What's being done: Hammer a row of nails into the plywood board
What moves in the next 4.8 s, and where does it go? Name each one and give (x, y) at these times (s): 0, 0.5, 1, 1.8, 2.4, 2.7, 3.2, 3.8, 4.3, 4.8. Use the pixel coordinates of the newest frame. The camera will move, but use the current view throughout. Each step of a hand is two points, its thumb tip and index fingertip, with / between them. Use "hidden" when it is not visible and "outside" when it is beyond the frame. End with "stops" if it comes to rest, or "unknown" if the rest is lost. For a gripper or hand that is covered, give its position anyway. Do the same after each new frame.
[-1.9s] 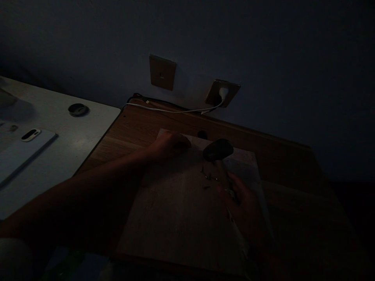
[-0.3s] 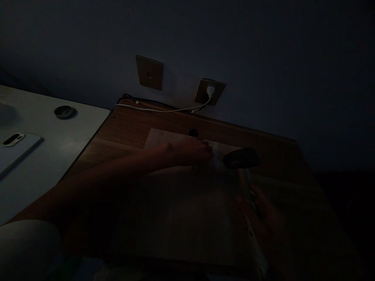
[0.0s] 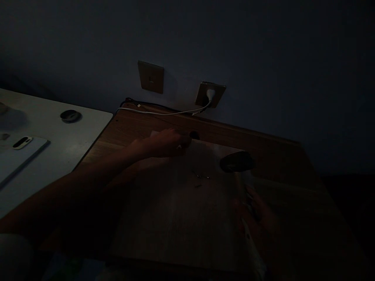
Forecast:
black-headed hammer with pale handle: (242, 191) (237, 189) (221, 181) (203, 171) (229, 182) (234, 184) (230, 184) (231, 186) (231, 186) (223, 182)
left hand: (182, 148)/(184, 150) (182, 149)/(182, 153) (185, 151)/(189, 152) (184, 152)/(192, 142) unknown
right hand: (234, 196)/(237, 186) (228, 194)/(229, 183) (210, 184)/(213, 175) (195, 176)/(199, 165) (219, 183)/(225, 174) (223, 185)/(228, 176) (219, 186)/(224, 176) (222, 187)/(226, 177) (222, 188)/(227, 177) (213, 184)/(216, 174)

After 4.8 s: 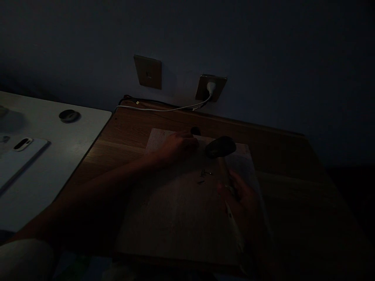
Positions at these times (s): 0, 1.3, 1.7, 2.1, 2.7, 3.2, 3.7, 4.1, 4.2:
black-headed hammer with pale handle: (226, 178) (215, 171) (230, 176) (239, 183) (237, 184) (237, 184) (237, 183) (228, 174) (226, 173)
left hand: (192, 147)/(196, 149) (191, 150)/(199, 133) (198, 156)/(205, 150) (205, 180)/(205, 181) (202, 147)/(206, 148) (203, 148)/(204, 149) (202, 149)/(204, 149) (200, 147)/(208, 139) (199, 147)/(208, 137)
right hand: (216, 180)/(219, 170) (206, 175)/(210, 162) (220, 179)/(224, 169) (230, 184)/(232, 176) (229, 185)/(229, 176) (228, 184)/(229, 175) (227, 184)/(230, 174) (218, 177)/(221, 167) (217, 177)/(220, 166)

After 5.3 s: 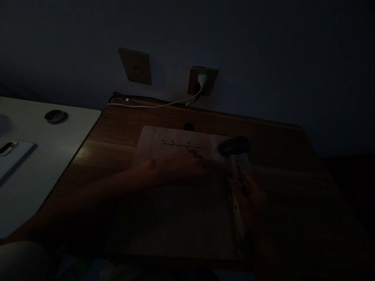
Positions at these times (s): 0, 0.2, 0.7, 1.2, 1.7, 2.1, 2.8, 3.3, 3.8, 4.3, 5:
black-headed hammer with pale handle: (236, 176) (236, 177) (236, 178) (235, 177) (227, 172) (239, 179) (243, 182) (243, 182) (242, 182) (241, 180) (234, 174)
left hand: (197, 172)/(198, 176) (201, 164)/(202, 167) (204, 146)/(207, 147) (202, 146)/(208, 144) (203, 146)/(211, 135) (198, 175)/(205, 172) (214, 148)/(217, 151) (211, 146)/(214, 149) (214, 146)/(216, 150) (212, 145)/(221, 142) (212, 146)/(221, 135)
right hand: (226, 175)/(230, 168) (226, 176)/(231, 168) (227, 177)/(232, 169) (226, 176)/(231, 168) (217, 176)/(222, 163) (230, 181)/(232, 171) (235, 181)/(236, 173) (234, 181)/(236, 173) (234, 181)/(236, 173) (234, 180)/(237, 171) (226, 175)/(231, 165)

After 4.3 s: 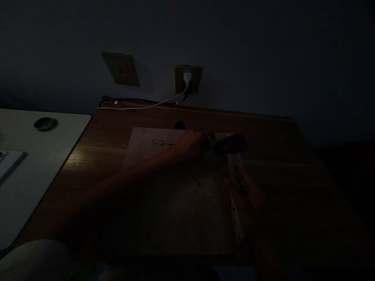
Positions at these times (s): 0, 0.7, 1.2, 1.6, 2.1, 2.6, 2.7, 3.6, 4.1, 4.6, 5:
black-headed hammer with pale handle: (232, 175) (225, 170) (238, 179) (243, 180) (247, 182) (239, 173) (239, 170) (234, 170) (232, 170) (233, 171) (243, 177)
small metal nail: (197, 183) (197, 183) (207, 167) (213, 155) (221, 143) (218, 140) (218, 140) (216, 140) (216, 140) (217, 142) (217, 144)
left hand: (203, 143)/(211, 139) (203, 143)/(212, 132) (204, 160)/(213, 158) (205, 183)/(204, 189) (214, 145)/(218, 146) (214, 146)/(221, 137) (214, 147)/(221, 136) (213, 147)/(220, 137) (212, 147)/(220, 137) (213, 146)/(221, 135) (215, 157)/(221, 155)
right hand: (224, 176)/(229, 167) (215, 171)/(222, 161) (227, 177)/(233, 169) (234, 179)/(237, 174) (238, 177)/(237, 180) (233, 173)/(233, 166) (232, 171)/(234, 162) (231, 171)/(232, 161) (229, 172)/(229, 162) (230, 171)/(233, 162) (235, 175)/(233, 167)

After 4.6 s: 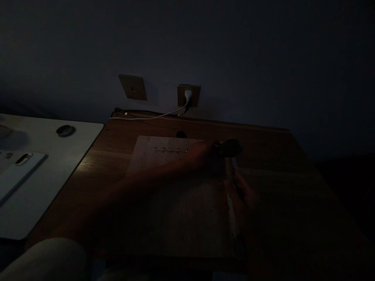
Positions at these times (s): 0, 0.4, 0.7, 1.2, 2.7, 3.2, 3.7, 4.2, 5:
black-headed hammer with pale handle: (230, 177) (238, 183) (209, 197) (201, 195) (285, 198) (198, 180) stops
plywood board: (179, 192) (179, 192) (179, 192) (179, 192) (257, 188) (185, 176) (178, 177) stops
left hand: (212, 154)/(219, 144) (212, 163)/(218, 162) (152, 192)/(162, 191) (114, 209)/(130, 192) (207, 223)/(216, 206) (119, 212)/(132, 204) (152, 139)/(158, 138) (154, 139)/(157, 136) (152, 136)/(159, 140)
right hand: (225, 177)/(230, 169) (230, 180)/(229, 174) (203, 194)/(202, 195) (214, 205)/(213, 194) unknown

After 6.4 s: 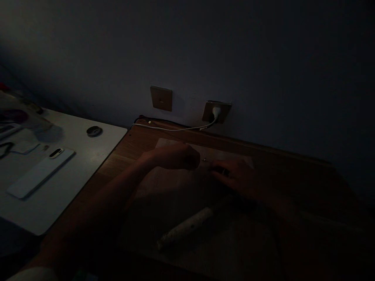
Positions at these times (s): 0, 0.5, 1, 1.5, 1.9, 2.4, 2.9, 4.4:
left hand: (191, 166)/(194, 170) (195, 172)/(197, 175) (189, 157)/(195, 156) (185, 153)/(188, 158) (186, 154)/(188, 159) (189, 152)/(185, 155) (193, 157)/(197, 155) (192, 164)/(195, 166)
right hand: (213, 171)/(206, 173) (209, 180)/(200, 180) (218, 160)/(210, 157) (214, 161)/(210, 159) (214, 163)/(210, 160) (213, 163)/(210, 163) (210, 165)/(203, 162) (213, 166)/(206, 160)

